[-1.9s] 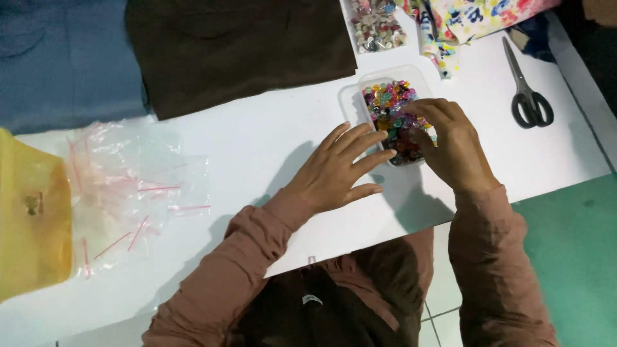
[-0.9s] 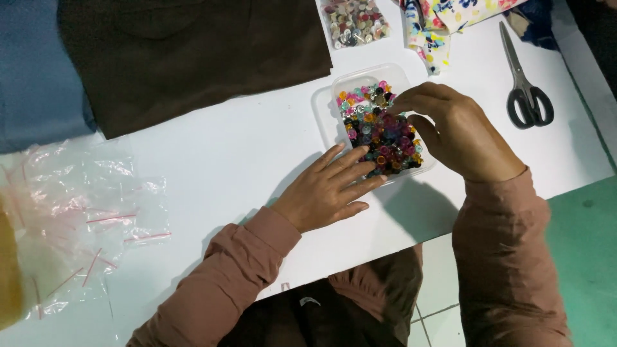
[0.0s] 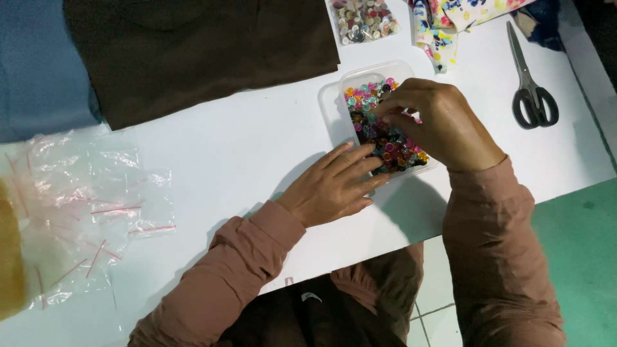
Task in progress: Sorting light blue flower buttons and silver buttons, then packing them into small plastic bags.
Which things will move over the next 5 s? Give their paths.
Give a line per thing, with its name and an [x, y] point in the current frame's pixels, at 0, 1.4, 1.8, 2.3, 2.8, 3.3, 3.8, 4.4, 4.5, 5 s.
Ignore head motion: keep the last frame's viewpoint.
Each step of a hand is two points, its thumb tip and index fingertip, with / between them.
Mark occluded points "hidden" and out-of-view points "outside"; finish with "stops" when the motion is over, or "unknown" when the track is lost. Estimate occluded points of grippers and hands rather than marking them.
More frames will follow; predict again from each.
light blue flower buttons: hidden [399, 100] [418, 107] [406, 119] [394, 132] [434, 126] [433, 125] [432, 125] [431, 127] hidden
left hand: [375, 202]/[387, 177] [370, 203]/[384, 180] [362, 128]/[376, 114] [357, 106]/[362, 113] [381, 100]/[394, 89] [389, 109]/[400, 87] [373, 120]/[377, 118] [371, 133]/[376, 130] [373, 131]/[378, 132] [387, 129]/[380, 124]
right hand: [382, 121]/[376, 111] [403, 97]/[391, 80] [425, 89]/[412, 78] [382, 154]/[376, 139] [396, 132]/[392, 126] [437, 102]/[417, 104] [396, 129]/[395, 118] [428, 113]/[414, 105] [435, 111]/[414, 104] [392, 142]/[389, 136]

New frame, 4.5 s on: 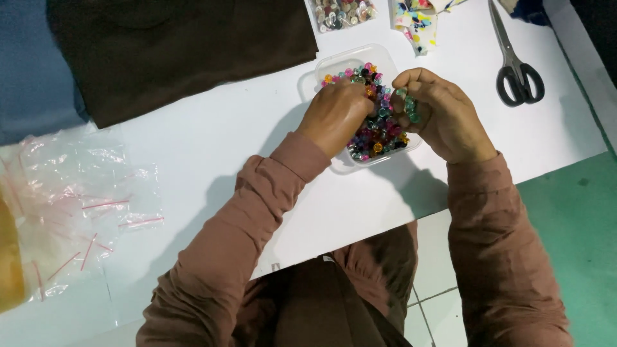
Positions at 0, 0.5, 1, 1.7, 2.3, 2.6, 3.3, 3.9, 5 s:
light blue flower buttons: [410, 106] hidden hidden [208, 153] [216, 144] [218, 143] [212, 145] [196, 152] [221, 144]
left hand: [358, 116]/[363, 117] [370, 112]/[363, 108] [317, 126]/[318, 117] [215, 163]/[198, 125] [223, 167]/[201, 123] [221, 165]/[200, 123] [220, 163]/[199, 124] [217, 164]/[190, 122] [214, 154]/[208, 137]
right hand: [411, 89]/[392, 84] [374, 124]/[372, 119] [373, 122]/[374, 117] [214, 153]/[203, 143] [231, 155]/[216, 133] [235, 146]/[224, 129] [230, 148]/[222, 141] [215, 165]/[192, 146] [237, 146]/[212, 129]

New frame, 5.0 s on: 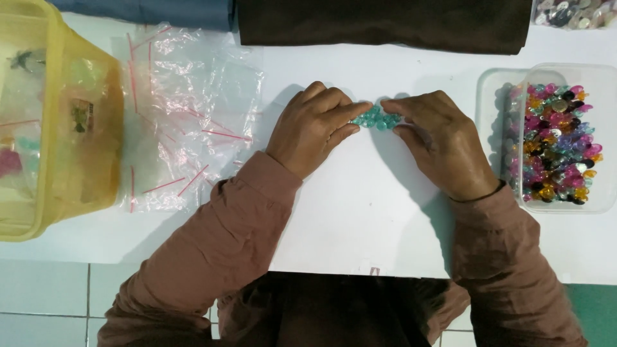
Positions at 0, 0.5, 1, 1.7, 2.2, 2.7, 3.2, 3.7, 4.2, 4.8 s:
small clear zip bag: hidden hidden hidden hidden [286, 123] [346, 77] [365, 112] [355, 119] [345, 123] [335, 122]
left hand: [355, 124]/[368, 107] [359, 137]/[371, 103] [360, 137]/[377, 94] [191, 112]/[192, 88] [285, 168]/[246, 70] [331, 75]/[335, 58] [356, 104]/[358, 104] [352, 111]/[344, 110] [354, 138]/[371, 93] [347, 123]/[349, 96]
right hand: [395, 129]/[387, 102] [389, 130]/[381, 104] [372, 141]/[375, 106] [258, 147]/[265, 95] [307, 99]/[317, 101] [378, 106]/[397, 71] [386, 118]/[399, 87] [377, 119]/[371, 113] [357, 130]/[352, 135] [344, 139]/[350, 130]

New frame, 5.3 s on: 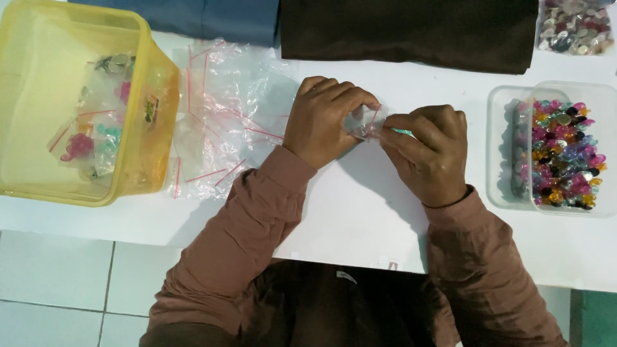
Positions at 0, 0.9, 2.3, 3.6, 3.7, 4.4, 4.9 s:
light blue flower buttons: [402, 132] [402, 132] [402, 132] [383, 122] [384, 123] [415, 89] [383, 88]
small clear zip bag: [365, 122] [364, 118] [367, 112] [354, 95] [355, 95] [357, 104] [358, 103]
left hand: [374, 130]/[376, 105] [379, 105]/[368, 100] [384, 118]/[373, 101] [373, 113]/[372, 73] [374, 113]/[373, 74] [377, 122]/[379, 87] [381, 126]/[381, 89]
right hand: [381, 131]/[378, 134] [370, 145]/[376, 112] [385, 139]/[398, 105] [395, 127]/[387, 123] [394, 126]/[387, 122] [416, 87]/[421, 71] [382, 92]/[387, 76]

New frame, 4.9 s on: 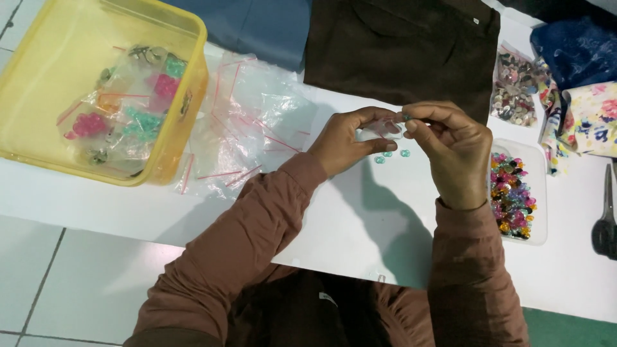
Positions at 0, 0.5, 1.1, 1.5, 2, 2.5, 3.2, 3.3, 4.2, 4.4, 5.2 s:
light blue flower buttons: [407, 119] hidden hidden hidden hidden hidden hidden hidden hidden hidden [392, 148]
small clear zip bag: [380, 128] [380, 124] [380, 123] [379, 128] [381, 131] [380, 130] [375, 118] [376, 120] [379, 126] [390, 122] [389, 139]
left hand: [397, 150]/[400, 120] [395, 141]/[398, 111] [392, 141]/[393, 112] [392, 144]/[394, 115] [393, 148]/[396, 120] [396, 147]/[397, 119] [393, 136]/[390, 104] [393, 137]/[392, 105] [391, 147]/[392, 108] [391, 150]/[390, 104] [399, 139]/[397, 126]
right hand: [405, 122]/[411, 111] [405, 139]/[403, 122] [400, 156]/[393, 151] [403, 153]/[397, 150] [415, 147]/[412, 137] [402, 126]/[400, 119] [396, 153]/[393, 144] [385, 165]/[380, 158] [387, 135]/[392, 133] [407, 131]/[412, 125] [403, 139]/[407, 131]

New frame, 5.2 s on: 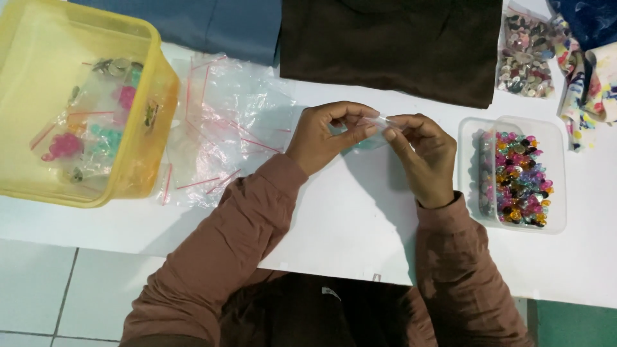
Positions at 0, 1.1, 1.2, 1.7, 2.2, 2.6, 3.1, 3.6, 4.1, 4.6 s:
light blue flower buttons: [366, 143] [369, 146] [368, 147] [368, 146] [382, 145] [376, 136] [363, 154] [369, 147] [369, 149] [362, 151]
small clear zip bag: [369, 131] [372, 138] [378, 131] [371, 131] [391, 126] [387, 111] [371, 134] stops
left hand: [377, 131]/[375, 116] [380, 130]/[381, 126] [380, 132]/[373, 99] [374, 122]/[385, 116] [378, 148]/[379, 117] [375, 129]/[374, 109] [371, 121]/[371, 121] [380, 130]/[378, 125] [380, 128]/[378, 127] [369, 111]/[377, 120]
right hand: [385, 129]/[390, 120] [384, 132]/[386, 130] [397, 124]/[397, 124] [410, 121]/[401, 116] [410, 117]/[411, 117] [376, 139]/[383, 129] [365, 140]/[366, 140] [386, 129]/[385, 127] [390, 129]/[387, 132] [372, 140]/[375, 137]

